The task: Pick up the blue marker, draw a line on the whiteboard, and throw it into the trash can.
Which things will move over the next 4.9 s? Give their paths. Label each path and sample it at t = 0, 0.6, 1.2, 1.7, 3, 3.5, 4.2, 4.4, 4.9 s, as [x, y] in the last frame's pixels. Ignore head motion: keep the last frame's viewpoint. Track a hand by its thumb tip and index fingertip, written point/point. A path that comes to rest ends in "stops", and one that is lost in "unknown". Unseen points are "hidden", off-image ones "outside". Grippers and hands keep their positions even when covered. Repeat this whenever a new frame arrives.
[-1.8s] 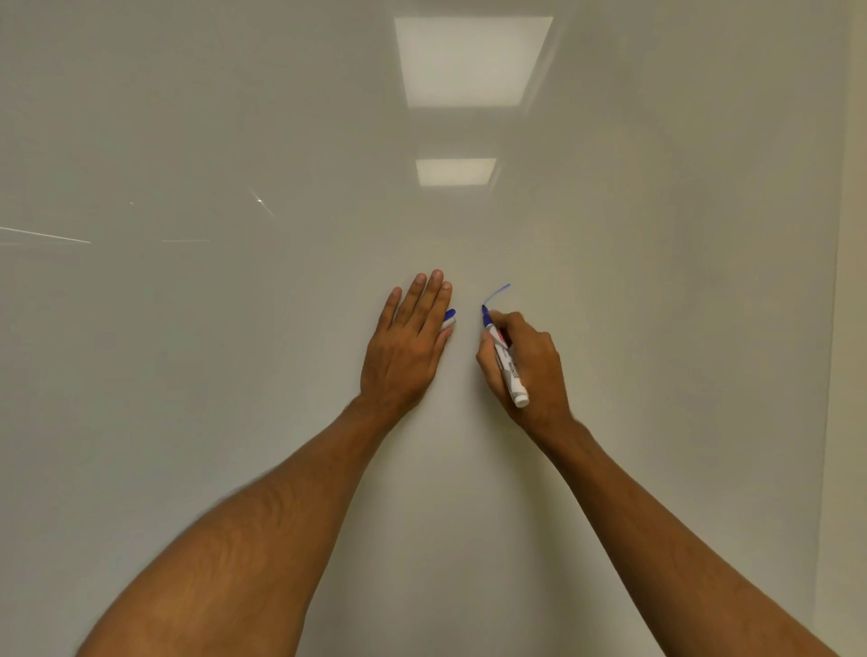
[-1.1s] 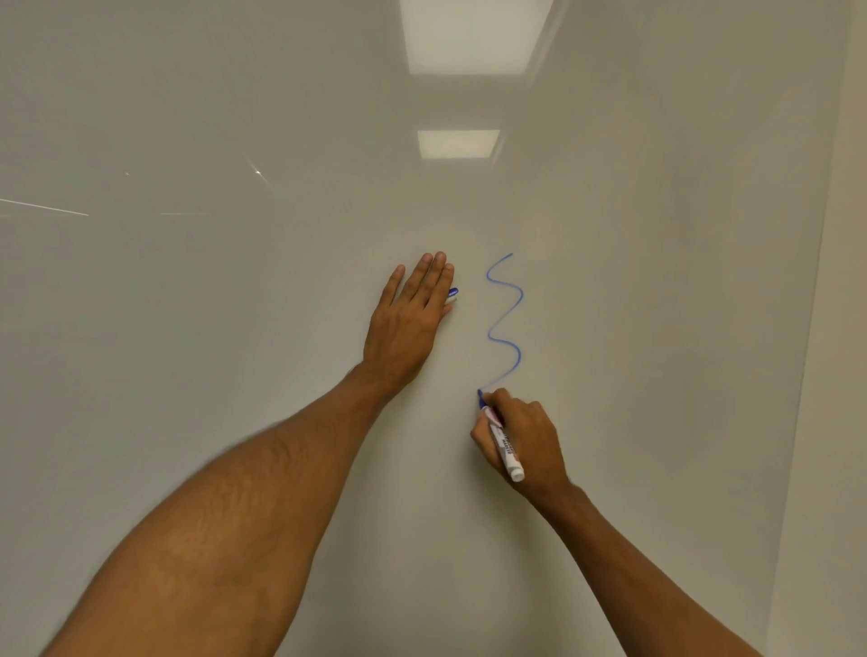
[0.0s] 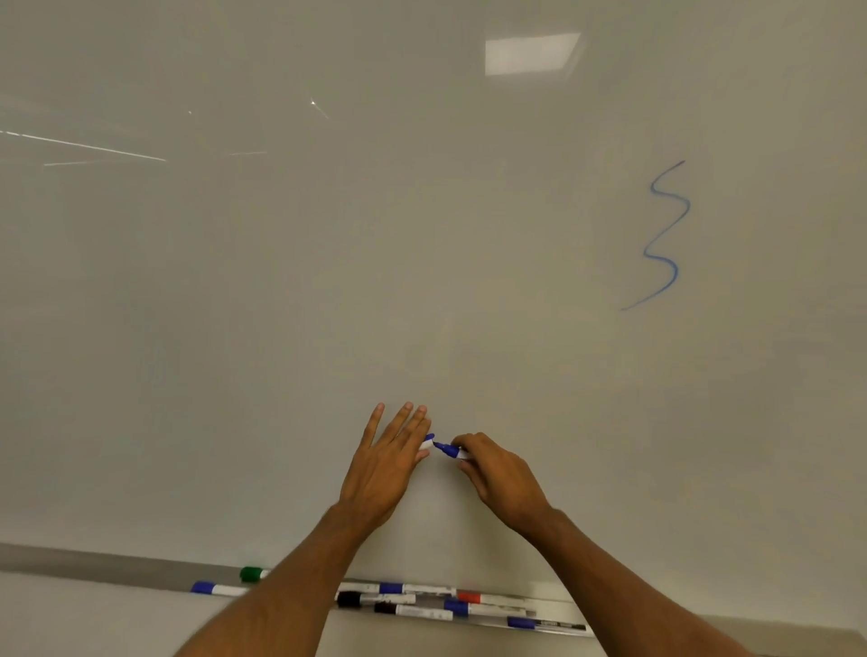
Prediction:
blue marker with red-printed white barrel: [463, 454] [426, 494] [378, 537] [284, 577] [143, 582] stops
white and blue marker cap: [427, 440] [400, 497] [356, 543] [260, 580] [110, 577] stops
left hand: [422, 443]/[419, 429] [401, 496]/[403, 484] [352, 549]/[353, 538] [251, 580]/[259, 569] [119, 590]/[128, 566] [193, 591]/[201, 556] [270, 619]/[267, 569] [296, 623]/[292, 572] [346, 628]/[341, 575]
right hand: [458, 459]/[452, 442] [415, 498]/[407, 488] [366, 550]/[357, 534] [286, 584]/[279, 579] [156, 581]/[150, 568] [197, 593]/[208, 569] [273, 631]/[274, 580] [299, 637]/[301, 584] [354, 644]/[354, 592]

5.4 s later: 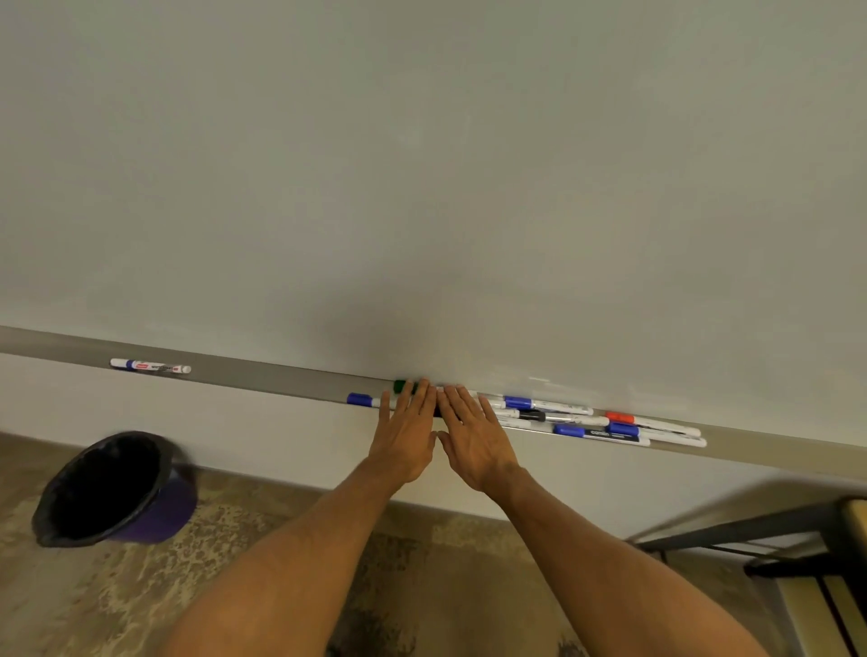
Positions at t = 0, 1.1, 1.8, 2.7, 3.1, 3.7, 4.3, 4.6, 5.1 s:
blue marker with white barrel: [656, 435] [656, 435] [626, 431] [611, 409] [608, 394] [630, 349] [864, 8] outside outside
blue marker cap: [623, 429] hidden hidden [546, 393] [542, 373] [547, 328] [640, 76] outside outside
left hand: [443, 426]/[435, 377] [627, 453]/[617, 411] [643, 460]/[634, 410] [614, 417]/[610, 399] [611, 396]/[606, 377] [598, 364]/[601, 339] outside outside outside
right hand: [442, 428]/[445, 388] [642, 456]/[644, 421] [664, 445]/[660, 420] [626, 418]/[618, 405] [617, 396]/[616, 390] [636, 354]/[642, 337] outside outside unknown

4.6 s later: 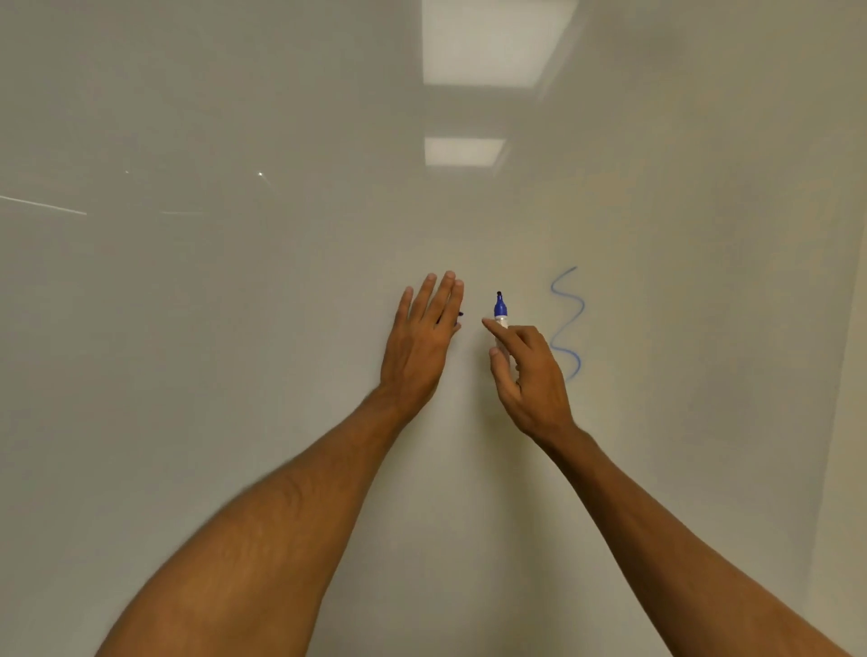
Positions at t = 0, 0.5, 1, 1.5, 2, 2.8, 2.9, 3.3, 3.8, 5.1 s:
blue marker with white barrel: [508, 341] [548, 325] [532, 347] [546, 414] [512, 452] [369, 617] outside outside outside outside
blue marker cap: [459, 316] [459, 310] [459, 310] [459, 311] [454, 341] outside outside outside outside outside
left hand: [452, 329]/[450, 286] [456, 312]/[448, 272] [456, 313]/[450, 274] [454, 316]/[449, 278] [449, 355]/[451, 315] outside/[301, 632] outside outside outside outside
right hand: [498, 348]/[491, 318] [535, 303]/[540, 287] [526, 330]/[528, 317] [537, 395]/[537, 389] [492, 450]/[496, 427] [359, 631]/[348, 598] outside/[312, 650] outside outside outside

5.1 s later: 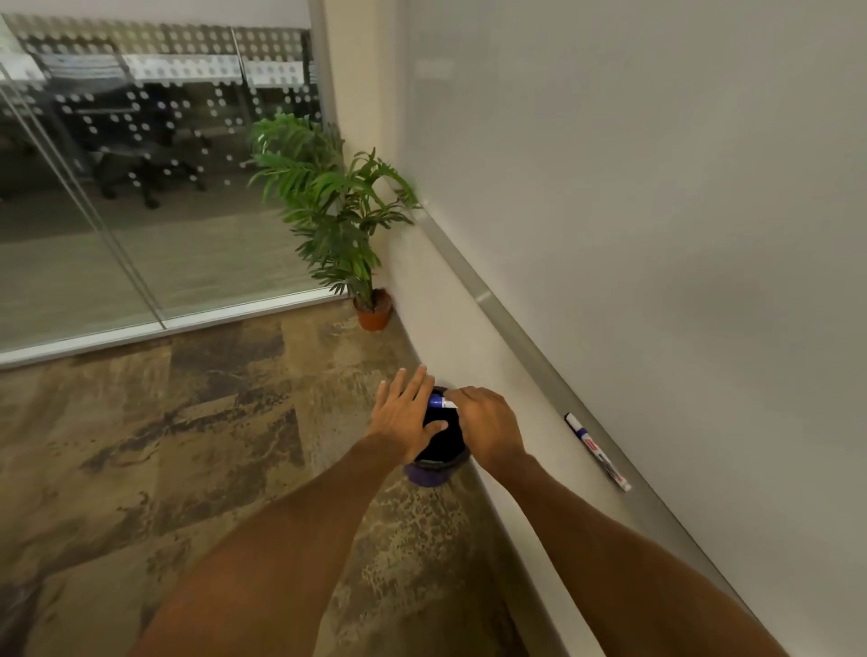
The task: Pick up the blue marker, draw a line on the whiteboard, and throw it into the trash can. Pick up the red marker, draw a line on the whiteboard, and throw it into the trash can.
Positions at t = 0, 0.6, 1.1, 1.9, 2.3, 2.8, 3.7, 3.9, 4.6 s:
blue marker with white barrel: [451, 404] [415, 369] [425, 398] [418, 409] [418, 409] [418, 409] hidden hidden hidden
blue marker cap: [435, 401] [402, 364] [413, 393] hidden hidden hidden hidden hidden hidden
left hand: [445, 415]/[429, 369] [407, 372]/[399, 342] [411, 400]/[405, 376] [407, 401]/[398, 381] [410, 372]/[403, 352] [415, 331]/[411, 309] [523, 371]/[539, 338] [566, 427]/[589, 389] outside
right hand: [442, 436]/[449, 404] [412, 367]/[413, 354] [427, 396]/[424, 388] [436, 391]/[429, 388] [424, 373]/[430, 367] [421, 334]/[437, 326] [518, 370]/[566, 375] [561, 425]/[619, 434] outside

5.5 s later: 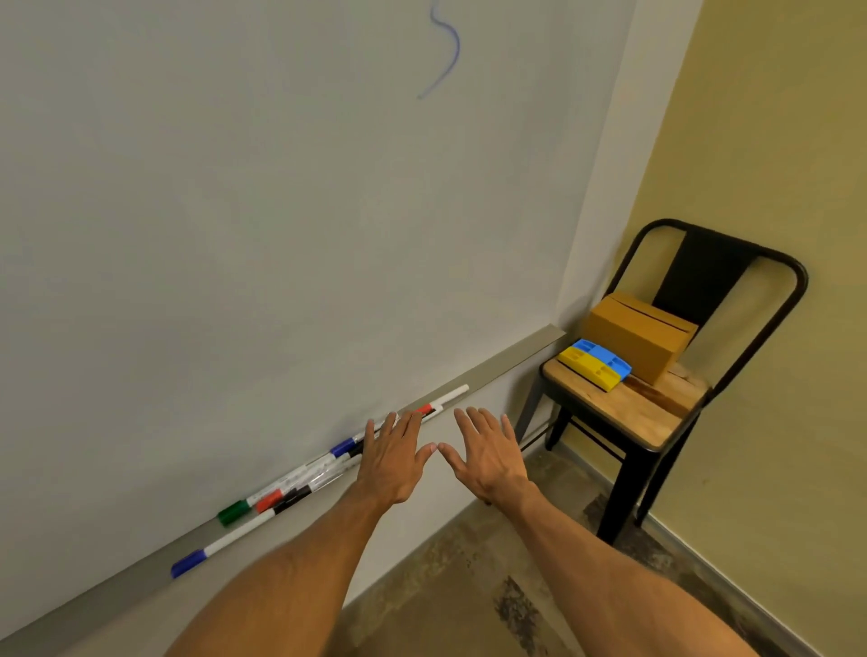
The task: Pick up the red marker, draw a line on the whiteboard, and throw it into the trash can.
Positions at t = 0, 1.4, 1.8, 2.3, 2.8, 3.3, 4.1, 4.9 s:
red marker with white barrel: [443, 400] [439, 400] [435, 398] [432, 376] [425, 347] [429, 322] outside outside
red marker cap: [424, 409] [423, 408] [419, 407] [413, 387] [393, 362] [366, 340] outside outside
left hand: [433, 439]/[417, 403] [439, 416]/[410, 399] [422, 405]/[409, 393] [415, 394]/[410, 387] [395, 388]/[392, 374] [372, 367]/[367, 354] outside outside
right hand: [439, 437]/[456, 402] [450, 393]/[438, 384] [453, 403]/[440, 395] [423, 382]/[416, 382] [407, 351]/[401, 354] [401, 325]/[392, 309] outside outside

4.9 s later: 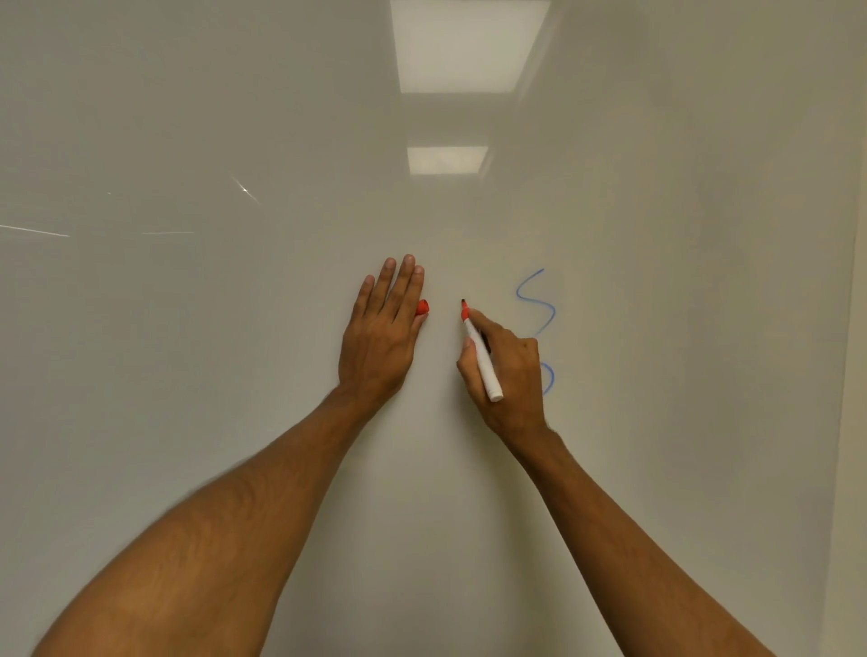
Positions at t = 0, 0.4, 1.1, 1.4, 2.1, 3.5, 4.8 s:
red marker with white barrel: [481, 354] [483, 411] [476, 487] [398, 521] outside outside outside
red marker cap: [423, 307] [422, 307] [410, 351] [346, 475] outside outside outside
left hand: [419, 308]/[408, 267] [417, 307]/[408, 268] [399, 362]/[398, 321] [338, 481]/[338, 436] outside outside outside
right hand: [474, 339]/[475, 309] [477, 395]/[477, 369] [455, 482]/[457, 460] [404, 532]/[389, 500] outside outside outside

